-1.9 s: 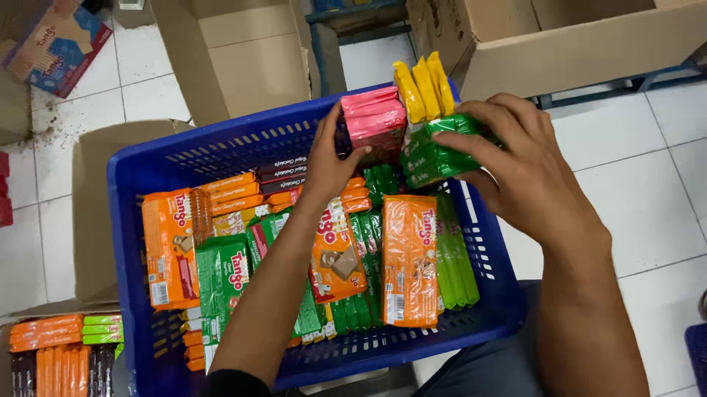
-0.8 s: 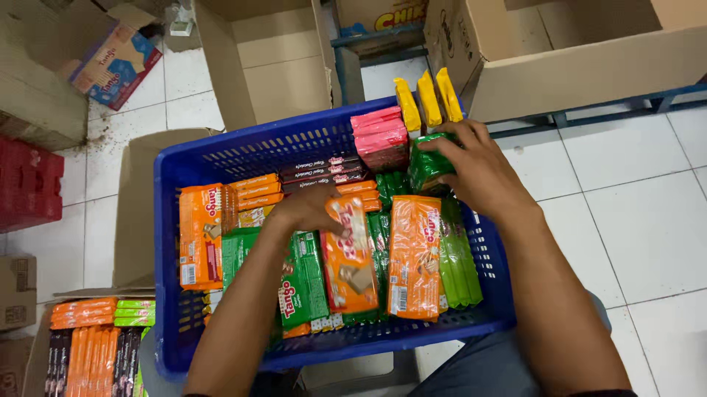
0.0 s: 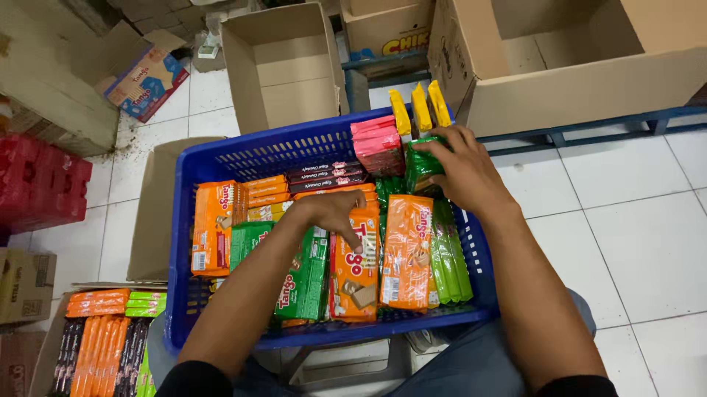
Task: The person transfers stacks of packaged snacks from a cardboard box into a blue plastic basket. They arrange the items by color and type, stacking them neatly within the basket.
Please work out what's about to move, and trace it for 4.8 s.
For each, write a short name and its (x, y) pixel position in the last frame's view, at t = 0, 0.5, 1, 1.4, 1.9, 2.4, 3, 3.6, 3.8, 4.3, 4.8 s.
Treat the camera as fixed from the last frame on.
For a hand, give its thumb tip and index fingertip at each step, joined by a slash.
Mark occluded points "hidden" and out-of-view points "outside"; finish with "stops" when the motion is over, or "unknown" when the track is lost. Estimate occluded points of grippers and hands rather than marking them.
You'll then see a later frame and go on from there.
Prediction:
stack of dark green snack packs: (423, 164) (424, 162) (425, 161) (428, 160) (436, 157) (451, 148) (459, 150) stops
stack of orange Tango wafer packs: (355, 259) (371, 161) (384, 160) (396, 168) (392, 168) (385, 167) (378, 175) (384, 176) (384, 174) (388, 172) (392, 171)
stack of green Tango wafer packs: (303, 273) (303, 273) (303, 273) (303, 273) (303, 273) (303, 273) (286, 268) (297, 250) (308, 227) (341, 219) (318, 168)
left hand: (356, 255)/(359, 214) (368, 152)/(327, 142) (392, 148)/(352, 141) (383, 155)/(353, 152) (372, 152)/(365, 127) (349, 179)/(343, 141) (323, 336)/(320, 264) (351, 293)/(322, 237) (367, 261)/(323, 215) (316, 235)/(343, 194) (331, 191)/(326, 154)
right hand: (432, 184)/(417, 153) (436, 185)/(422, 157) (436, 186)/(423, 157) (436, 183)/(420, 153) (433, 164)/(439, 131) (386, 192)/(384, 156) (382, 192)/(385, 159) (383, 194)/(384, 160) (383, 194)/(384, 158) (385, 194)/(384, 159) (388, 194)/(386, 160)

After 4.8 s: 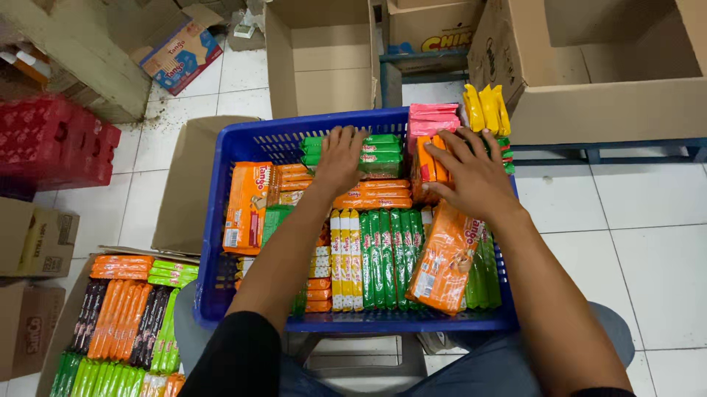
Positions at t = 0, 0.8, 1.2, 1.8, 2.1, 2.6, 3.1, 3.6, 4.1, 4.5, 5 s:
stack of dark green snack packs: (504, 153) (503, 154) (479, 156) stops
stack of green Tango wafer packs: (279, 237) (279, 237) (284, 256) (302, 249) (353, 229) (355, 181) (361, 180) (360, 179) (368, 178) (362, 180) (357, 180)
left hand: (364, 180)/(365, 142) (375, 177)/(382, 138) (309, 249)/(266, 209) (299, 288)/(282, 242) (336, 247)/(346, 215) (339, 211)/(352, 180) (383, 206)/(379, 149) (379, 195)/(382, 154) (339, 205)/(345, 144) (341, 208)/(323, 136) (346, 200)/(313, 144)
right hand: (428, 189)/(429, 153) (429, 190)/(428, 156) (442, 192)/(446, 165) (423, 258)/(478, 221) (426, 253)/(473, 217) (425, 254)/(471, 218) (425, 254)/(471, 218) (424, 253)/(470, 217) (424, 253)/(469, 217) (422, 251)/(466, 215) (402, 251)/(465, 214)

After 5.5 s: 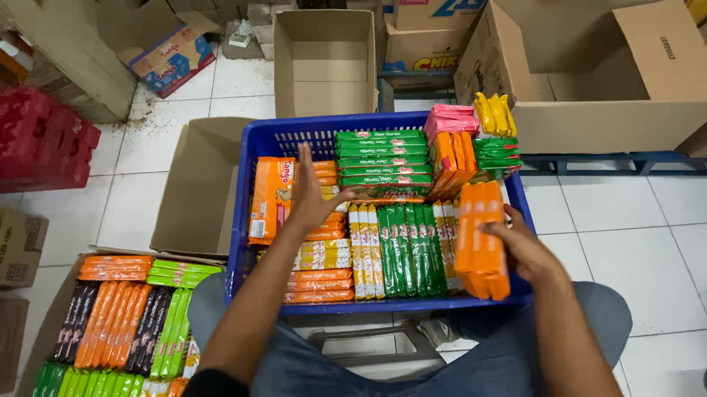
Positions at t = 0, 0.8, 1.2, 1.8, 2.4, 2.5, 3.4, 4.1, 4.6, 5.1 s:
stack of orange Tango wafer packs: (482, 239) (453, 254) (455, 251) (356, 198) (289, 161) (286, 159) (277, 153) (282, 151) (291, 158) (294, 157)
stack of orange Tango wafer packs: (273, 200) (289, 222) (293, 222) (369, 268) stops
left hand: (359, 197)/(307, 148) (314, 275)/(296, 239) (311, 254)/(275, 223) (350, 309)/(361, 252) (265, 273)/(249, 244) (265, 273)/(250, 246) (261, 267)/(246, 242) (283, 197)/(243, 166) (283, 206)/(271, 177) (295, 189)/(264, 181)
right hand: (471, 227)/(498, 211) (481, 246)/(456, 251) (481, 253)/(461, 254) (371, 229)/(358, 160) (285, 184)/(267, 150) (283, 181)/(265, 147) (290, 173)/(261, 128) (290, 171)/(261, 134) (285, 182)/(260, 151) (289, 180)/(265, 149)

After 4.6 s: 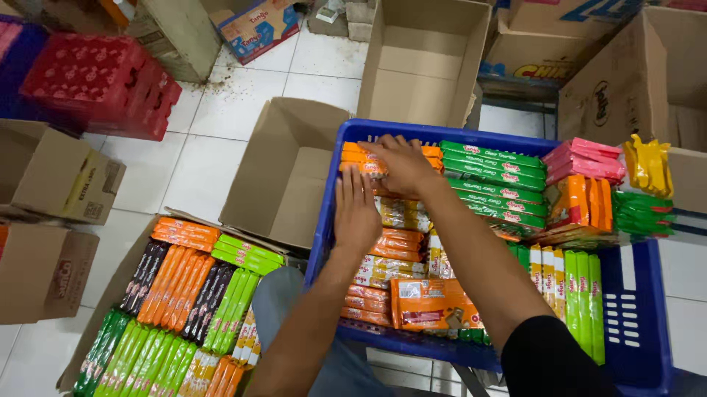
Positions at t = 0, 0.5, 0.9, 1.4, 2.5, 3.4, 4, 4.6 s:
stack of green Tango wafer packs: (494, 161) (494, 161) (494, 161) (500, 168) (500, 173) (501, 173) (503, 176) (498, 174)
stack of green Tango wafer packs: (497, 200) (497, 200) (497, 200) (497, 202) (498, 207) (500, 207) (502, 212) (513, 226)
left hand: (371, 213)/(365, 180) (380, 194)/(348, 176) (416, 198)/(426, 160) (400, 187)/(419, 158) (434, 226)/(432, 163) (408, 196)/(418, 154) (414, 191)/(417, 154) (428, 216)/(427, 184)
right hand: (378, 188)/(359, 149) (381, 185)/(364, 148) (448, 153)/(439, 138) (454, 179)/(452, 170) (444, 187)/(449, 163) (453, 233)/(445, 164) (454, 234)/(450, 168) (458, 230)/(464, 180)

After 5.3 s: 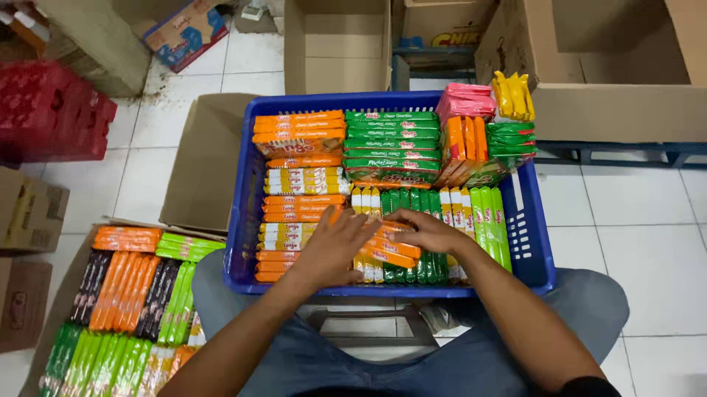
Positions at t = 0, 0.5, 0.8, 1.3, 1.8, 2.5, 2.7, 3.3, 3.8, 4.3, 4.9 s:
stack of orange Tango wafer packs: (376, 238) (327, 211) (319, 198) (290, 178) (289, 167) (296, 148) (294, 152) (302, 158) stops
left hand: (361, 281)/(378, 230) (324, 241)/(329, 201) (330, 219)/(295, 199) (299, 214)/(280, 197) (301, 251)/(282, 216) (287, 229)/(259, 194) (269, 198)/(243, 162) (268, 178)/(268, 136) (270, 185)/(270, 134) (282, 185)/(271, 130) (282, 171)/(291, 135)
right hand: (384, 244)/(384, 226) (394, 237)/(387, 211) (383, 242)/(376, 213) (302, 228)/(311, 178) (296, 184)/(288, 145) (316, 170)/(300, 134) (312, 176)/(285, 138) (309, 186)/(298, 134) (304, 185)/(300, 138) (307, 184)/(298, 130) (308, 178)/(300, 139)

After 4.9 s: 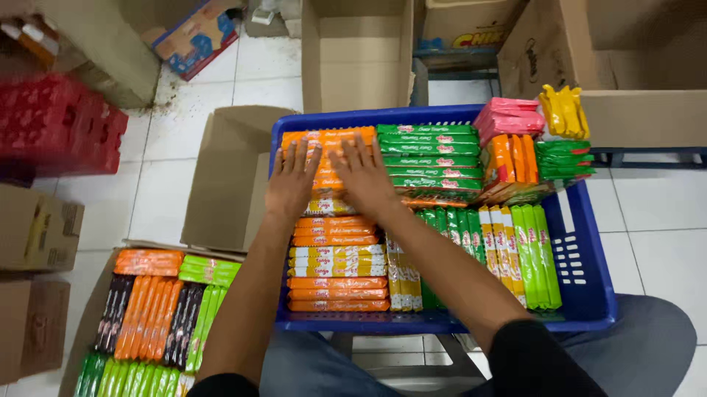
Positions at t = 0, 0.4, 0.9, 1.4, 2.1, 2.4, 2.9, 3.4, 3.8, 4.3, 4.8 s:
left hand: (310, 190)/(320, 153) (309, 190)/(321, 151) (310, 198)/(321, 151) (339, 202)/(350, 155) (346, 216)/(355, 175) (344, 217)/(353, 173) (346, 196)/(346, 188) (351, 193)/(352, 186) (354, 230)/(339, 220) (348, 233)/(337, 230) (344, 236)/(341, 227)
right hand: (340, 198)/(332, 158) (442, 199)/(466, 198) (440, 191)/(466, 187) (426, 202)/(452, 191) (426, 209)/(428, 205) (421, 211)/(414, 202) (413, 210)/(405, 202) (411, 213)/(405, 202) (404, 214)/(398, 205) (400, 219)/(394, 209) (403, 229)/(397, 214)

